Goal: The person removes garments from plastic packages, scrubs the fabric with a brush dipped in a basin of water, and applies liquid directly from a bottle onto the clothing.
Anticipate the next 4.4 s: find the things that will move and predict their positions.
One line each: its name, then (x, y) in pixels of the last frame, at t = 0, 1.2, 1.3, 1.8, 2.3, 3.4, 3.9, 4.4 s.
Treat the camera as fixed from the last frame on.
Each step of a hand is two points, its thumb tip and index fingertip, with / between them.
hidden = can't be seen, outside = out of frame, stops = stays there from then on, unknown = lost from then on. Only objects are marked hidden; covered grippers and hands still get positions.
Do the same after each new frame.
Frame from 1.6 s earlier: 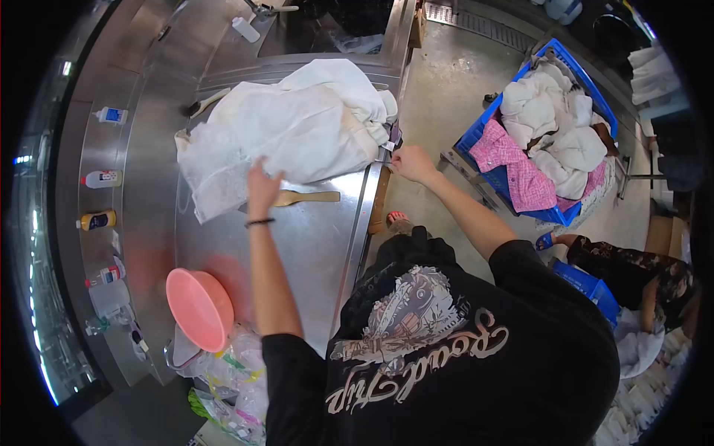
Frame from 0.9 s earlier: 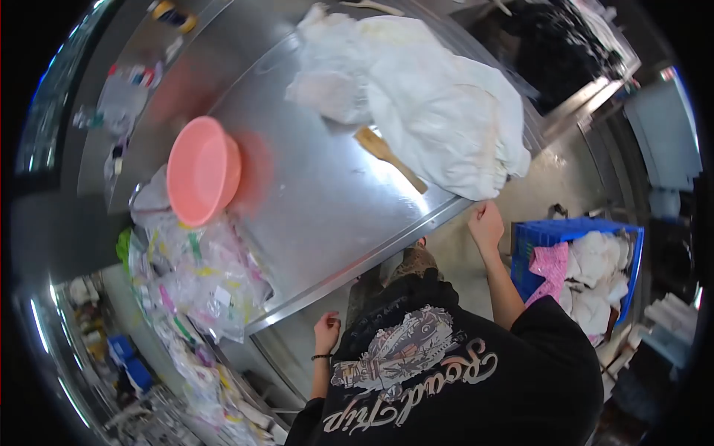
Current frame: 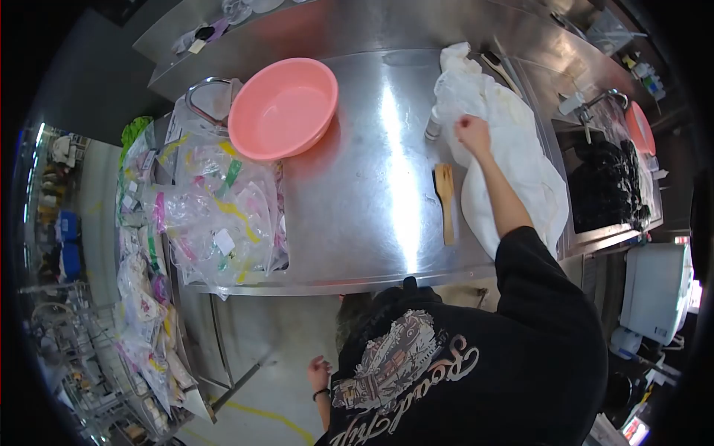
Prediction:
long white garment: (504, 154) (496, 104) stops
bagged cream garment with rose print: hidden (142, 291) (142, 291) (142, 291) (142, 291) (131, 339) (131, 334) (139, 329)
bagged white garment with pink strip: hidden (123, 248) (123, 248) (123, 248) (120, 249) (123, 336) (122, 330) (121, 326)
small clear garment package with white label: hidden hidden hidden (129, 279) (129, 279) (129, 280) (97, 231) (104, 243)
bagged lavender garment: hidden (140, 321) (140, 321) (140, 321) (140, 321) (149, 313) (144, 300) (138, 298)
left hand: (324, 367)/(323, 358) (299, 365)/(299, 359) (278, 370)/(280, 364) (251, 374)/(252, 370) (144, 327)/(145, 324) (112, 355)/(109, 356) (121, 348)/(116, 349) (138, 305)/(130, 300)
right hand: (459, 126)/(459, 125) (311, 260)/(301, 256) (272, 295)/(266, 291) (232, 312)/(235, 304) (116, 250)/(111, 241) (136, 281)/(134, 274) (105, 238)/(99, 227) (117, 258)/(108, 257)

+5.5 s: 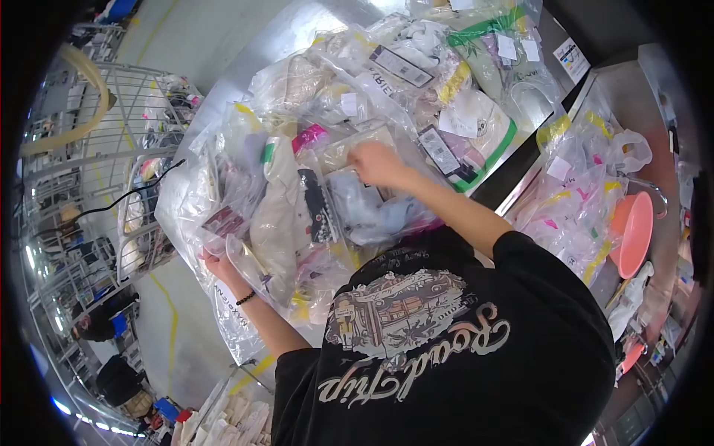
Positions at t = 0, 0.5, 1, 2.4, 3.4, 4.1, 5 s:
short white garment with hang tags: hidden hidden hidden hidden hidden (292, 232) (324, 258)
clear plastic bag with green strip: hidden hidden hidden hidden hidden (294, 235) (322, 253)
bagged cream garment with rose print: (279, 229) (287, 226) (263, 248) hidden (271, 247) (353, 195) hidden
bagged white garment with pink strip: (229, 184) (228, 182) (240, 195) (217, 269) (217, 269) (217, 269) hidden
bagged white garment with black trim: (357, 156) (368, 60) (448, 83) (338, 267) hidden hidden hidden
left hand: (226, 242)/(216, 238) (248, 251)/(234, 236) (308, 235)/(295, 208) (281, 271)/(252, 231) (317, 260)/(312, 250) (282, 283)/(277, 274) (273, 354)/(262, 336)
right hand: (361, 168)/(358, 164) (371, 99)/(375, 93) (517, 127)/(505, 106) (411, 276)/(398, 242) (345, 239)/(319, 220) (429, 134)/(419, 118) (431, 199)/(390, 173)

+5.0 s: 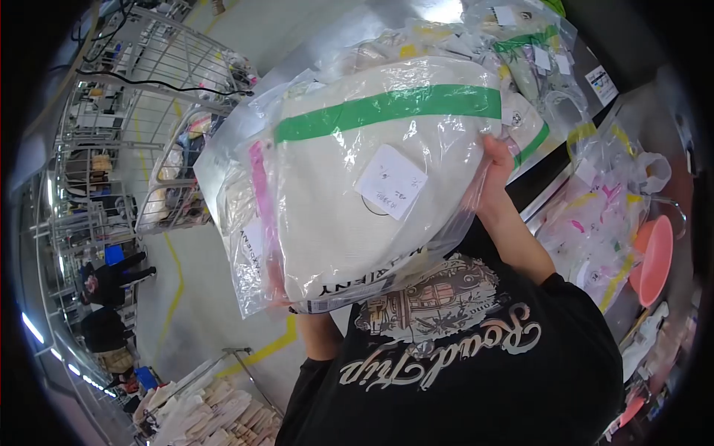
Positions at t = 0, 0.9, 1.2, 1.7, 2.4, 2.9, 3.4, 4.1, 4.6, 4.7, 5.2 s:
short white garment with hang tags: (374, 190) (343, 167) (347, 179) (364, 112) (368, 125) (368, 125) (371, 142) (412, 130) (511, 200) (528, 204) (482, 185)
clear plastic bag with green strip: (374, 184) (336, 173) (339, 181) (368, 114) (373, 128) (373, 128) (376, 145) (424, 121) (592, 194) (616, 220) (602, 225)
left hand: (293, 280)/(288, 256) (202, 156)/(198, 130) (219, 107)/(226, 87) (298, 149)/(301, 138) (341, 213)/(334, 197) (338, 219)/(333, 201) (326, 235)/(321, 227) (376, 217)/(382, 205) (455, 193)/(473, 186) (459, 181)/(476, 173) (445, 192)/(450, 184)
right hand: (483, 135)/(447, 117) (553, 249)/(493, 200) (529, 271)/(452, 190) (459, 157)/(456, 134) (432, 176)/(422, 164) (364, 213)/(368, 214) (417, 150)/(415, 146) (475, 126)/(481, 101) (663, 216)/(669, 214) (676, 248)/(680, 250) (581, 246)/(598, 223)

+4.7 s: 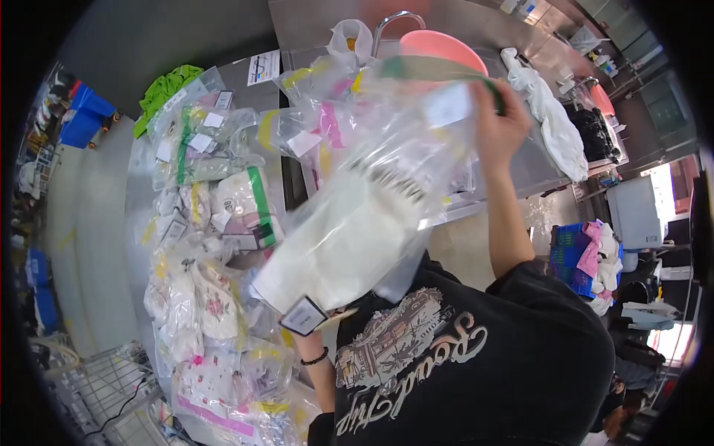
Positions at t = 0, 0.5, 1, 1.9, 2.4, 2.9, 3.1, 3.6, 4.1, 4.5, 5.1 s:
short white garment with hang tags: (340, 245) (298, 287) (355, 292) (422, 333) (466, 306) (580, 221) (585, 206) (595, 193) (588, 193) (583, 187) (602, 185)
clear plastic bag with green strip: (396, 167) (410, 151) (413, 176) (426, 196) (441, 194) (441, 194) (446, 191) (390, 195) (416, 197) (505, 195) (505, 195)
left hand: (280, 316)/(282, 293) (282, 338)/(282, 320) (338, 393)/(325, 368) (425, 369)/(416, 352) (487, 321)/(475, 311) (538, 222)/(532, 209) (487, 205)/(476, 190) (428, 214)/(414, 213) (453, 227)/(443, 221) (599, 191)/(594, 165) (618, 171)/(615, 162)
right hand: (474, 87)/(479, 81) (417, 190)/(406, 157) (398, 210)/(401, 198) (435, 209)/(429, 194) (513, 325)/(498, 304) (586, 236)/(590, 212) (586, 223)/(590, 204) (596, 210)/(603, 195) (593, 207)/(597, 195) (597, 208)/(600, 188) (620, 192)/(620, 176)

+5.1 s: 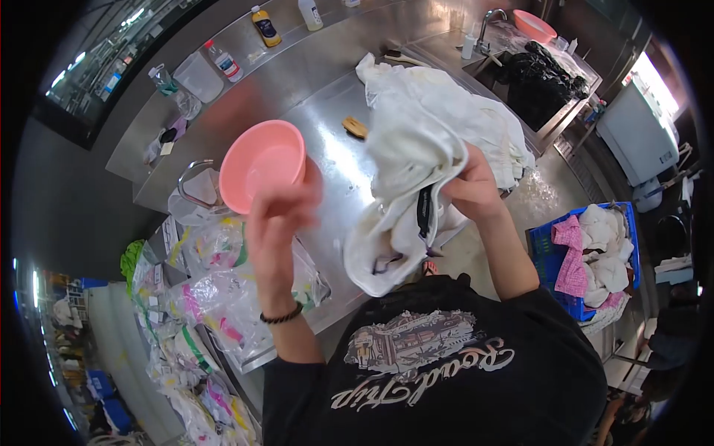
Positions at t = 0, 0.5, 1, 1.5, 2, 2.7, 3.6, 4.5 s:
short white garment with hang tags: (407, 190) (362, 220) (363, 252) (373, 205) (386, 227) (384, 233) (388, 238) (413, 248)
left hand: (292, 218)/(292, 192) (334, 166)/(325, 138) (284, 255)/(292, 236) (293, 215)/(308, 201) (352, 287)/(352, 269) (386, 284)/(384, 275) (380, 287)/(386, 271) (397, 252)/(404, 240)
right hand: (436, 186)/(424, 142) (429, 209)/(413, 188) (455, 219)/(434, 218) (467, 167)/(460, 164) (448, 240)/(451, 235) (451, 283)/(451, 273) (446, 292)/(447, 286) (410, 255)/(408, 240)

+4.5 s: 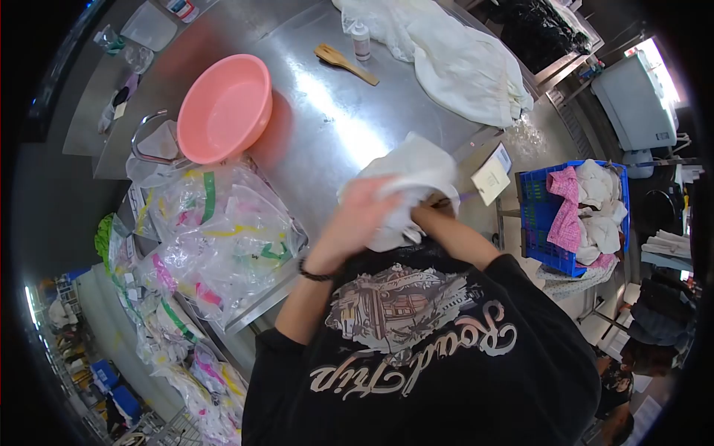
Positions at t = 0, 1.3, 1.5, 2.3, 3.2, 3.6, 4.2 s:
wooden scrub brush: (345, 64) (345, 64) (345, 64) (345, 64) (345, 64) (345, 64) (341, 78)
short white garment with hang tags: (407, 190) (304, 167) (292, 183) (273, 193) (290, 172) (284, 151) (278, 152)
left hand: (393, 197)/(401, 182) (279, 188)/(281, 174) (272, 191)/(277, 177) (237, 218)/(230, 196) (292, 185)/(276, 157) (279, 173)/(279, 151) (280, 173)/(273, 157)
right hand: (402, 197)/(398, 179) (331, 185)/(287, 114) (323, 203)/(285, 149) (283, 139)/(288, 160) (304, 110)/(297, 126) (320, 102)/(323, 106) (343, 86)/(344, 71)

